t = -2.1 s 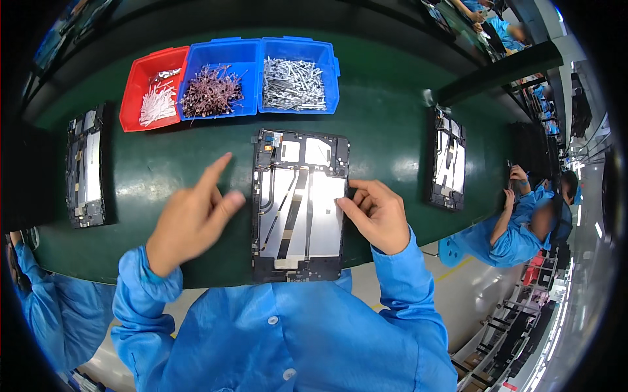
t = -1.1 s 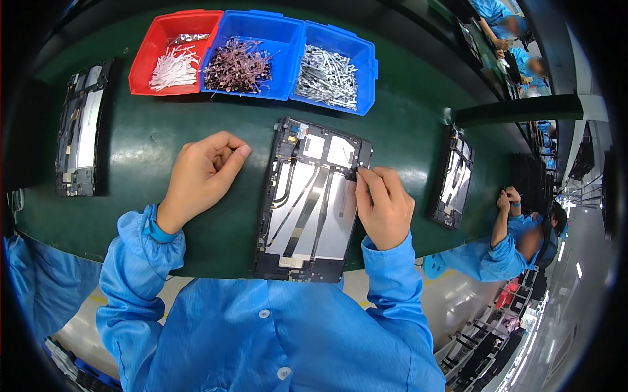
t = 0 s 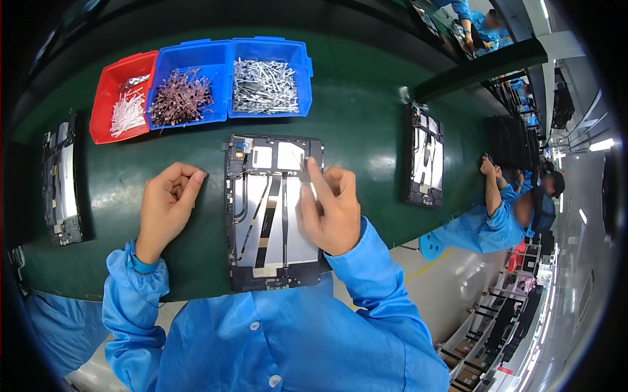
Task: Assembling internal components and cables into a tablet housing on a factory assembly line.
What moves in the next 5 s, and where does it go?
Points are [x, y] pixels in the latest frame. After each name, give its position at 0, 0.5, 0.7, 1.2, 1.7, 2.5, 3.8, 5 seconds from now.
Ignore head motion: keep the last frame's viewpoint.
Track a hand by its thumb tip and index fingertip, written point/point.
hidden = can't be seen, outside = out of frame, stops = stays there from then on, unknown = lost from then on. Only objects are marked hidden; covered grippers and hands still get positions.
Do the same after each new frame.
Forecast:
open black tablet housing: [275, 212] [275, 212] [275, 212] [275, 212] [275, 212] [275, 212] [436, 157] [443, 152]
left hand: [199, 175]/[200, 179] [200, 176]/[200, 180] [201, 176]/[200, 180] [199, 176]/[200, 179] [201, 175]/[200, 180] [200, 176]/[200, 180] [235, 213]/[239, 203] [237, 205]/[240, 197]
right hand: [307, 194]/[312, 166] [319, 189]/[319, 174] [320, 187]/[321, 172] [320, 186]/[317, 174] [323, 185]/[322, 171] [322, 184]/[319, 171] [453, 164]/[451, 153] [392, 165]/[414, 135]

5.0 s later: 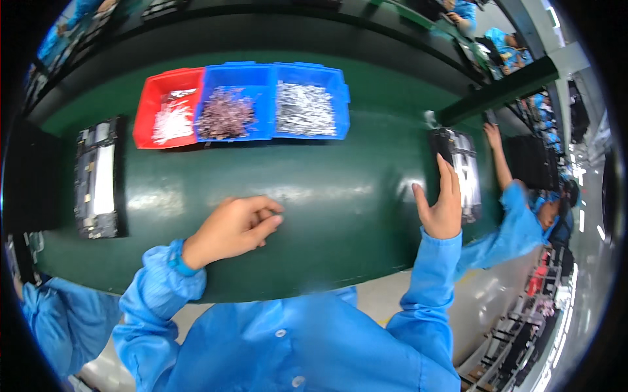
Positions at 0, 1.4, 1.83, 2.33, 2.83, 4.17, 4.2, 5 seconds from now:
thin pinkish flex cable: hidden [212, 134] [235, 167] [272, 197] stops
left hand: [274, 219]/[277, 212] [209, 144]/[208, 135] [226, 171]/[230, 159] [263, 201]/[266, 188] [265, 204]/[268, 190] [268, 203]/[271, 186] [267, 202]/[271, 188] [263, 199]/[264, 192]
right hand: [418, 186]/[439, 158] [381, 104]/[380, 112] [376, 119]/[374, 120] [278, 203]/[279, 191] [278, 203]/[282, 200] [281, 203]/[285, 198] stops

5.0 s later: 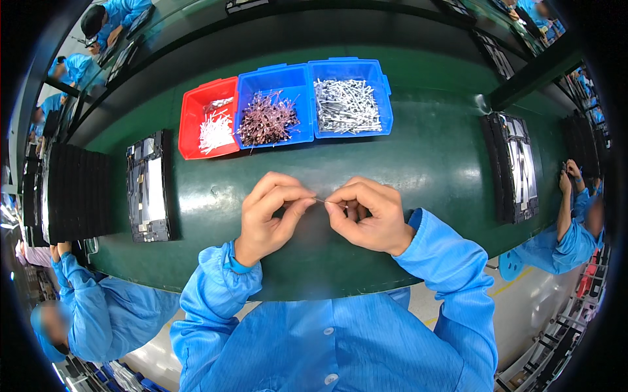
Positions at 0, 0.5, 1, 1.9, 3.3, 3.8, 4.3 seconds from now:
open black tablet housing: [494, 56] [494, 56] [494, 56] [482, 52] [406, 227] [349, 232] [350, 239]
thin pinkish flex cable: [320, 200] [309, 185] [318, 189] [327, 195] [383, 235] [348, 253] [307, 237]
left hand: [309, 199]/[309, 193] [294, 185]/[294, 184] [300, 188]/[299, 188] [311, 195]/[309, 192] [374, 246]/[374, 237] [344, 261]/[343, 255] [298, 240]/[297, 232]
right hand: [329, 205]/[334, 200] [421, 113]/[421, 117] [452, 87]/[449, 90] [476, 60]/[474, 66] [450, 265]/[441, 247] [386, 221]/[398, 193] [319, 248]/[314, 233]

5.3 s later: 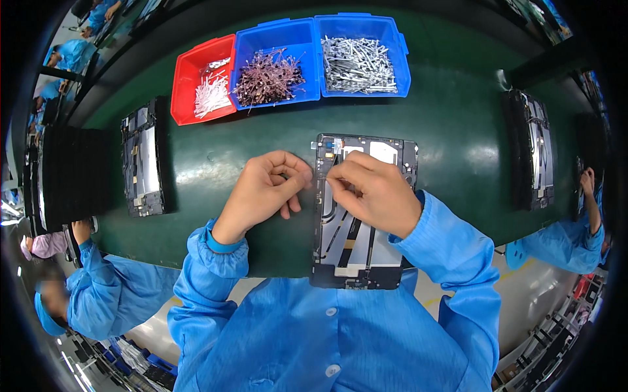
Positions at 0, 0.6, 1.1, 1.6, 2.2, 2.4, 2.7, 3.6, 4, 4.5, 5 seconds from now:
small silver button strip: hidden hidden hidden hidden hidden hidden hidden [373, 84] [331, 161] [336, 160] [322, 173]
left hand: [305, 177]/[306, 175] [303, 183]/[304, 182] [301, 183]/[302, 182] [300, 184]/[302, 182] [304, 183]/[304, 182] [306, 182]/[305, 180] [320, 180]/[310, 176] [320, 161]/[316, 164] [321, 166]/[324, 181] [325, 160]/[327, 161] [312, 162]/[316, 170]
right hand: [335, 184]/[334, 178] [332, 191]/[333, 184] [331, 189]/[333, 183] [328, 193]/[338, 186] [333, 189]/[335, 184] [337, 188]/[341, 182] [340, 182]/[343, 177] [373, 89]/[373, 87] [348, 152]/[339, 142] [343, 163]/[343, 157] [337, 177]/[335, 166]

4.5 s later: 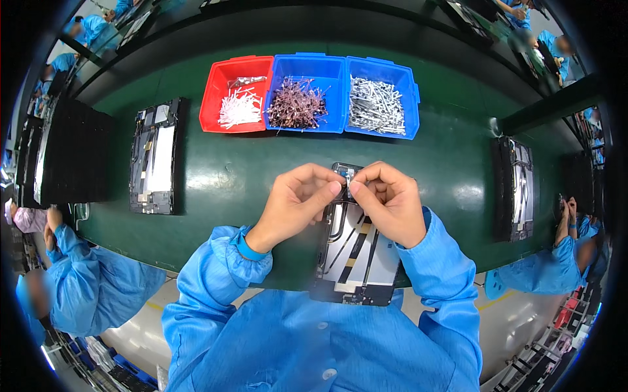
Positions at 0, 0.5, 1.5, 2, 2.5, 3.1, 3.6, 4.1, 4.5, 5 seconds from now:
open black tablet housing: [361, 236] [361, 236] [361, 236] [358, 242] [296, 186] [303, 190] [304, 189] [306, 192] [308, 194] [308, 188]
small silver button strip: [346, 186] [333, 196] [392, 191] [380, 231] [435, 237] [332, 277] [330, 276] [329, 277] [333, 279] [337, 272]
left hand: [338, 186]/[338, 186] [325, 186]/[327, 193] [311, 205]/[309, 188] [335, 235]/[337, 221] [311, 239]/[309, 233] [320, 236]/[306, 225] [316, 228]/[296, 200] [314, 223]/[286, 182] [312, 222]/[288, 185] [322, 231]/[304, 217]
right hand: [352, 190]/[353, 185] [346, 201]/[346, 192] [394, 192]/[397, 190] [381, 232]/[382, 232] [437, 233]/[438, 228] [341, 274]/[345, 270] [337, 278]/[341, 269] [334, 279]/[341, 273] [337, 278]/[345, 275] [341, 269]/[347, 259]

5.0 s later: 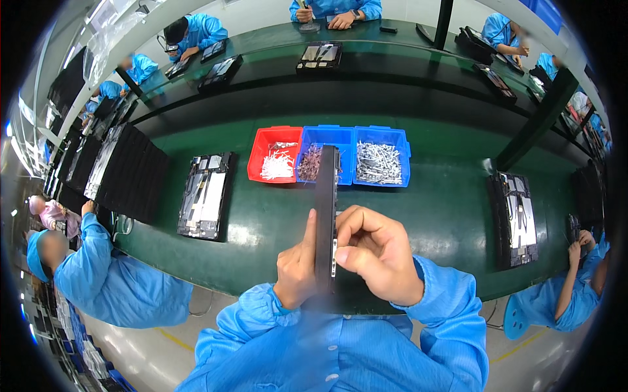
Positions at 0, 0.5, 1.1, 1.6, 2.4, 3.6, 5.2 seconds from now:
open black tablet housing: [326, 223] [334, 225] [281, 228] [396, 226] [528, 220] [527, 218] [516, 210]
left hand: [335, 256]/[321, 241] [338, 247]/[317, 213] [303, 265]/[300, 254] [359, 246]/[362, 221] [351, 238]/[352, 234] stops
right hand: [337, 256]/[341, 249] [348, 252]/[351, 240] [339, 273]/[352, 224] [445, 248]/[447, 225] [546, 234]/[543, 227] [538, 189]/[533, 203] [508, 188]/[511, 182]

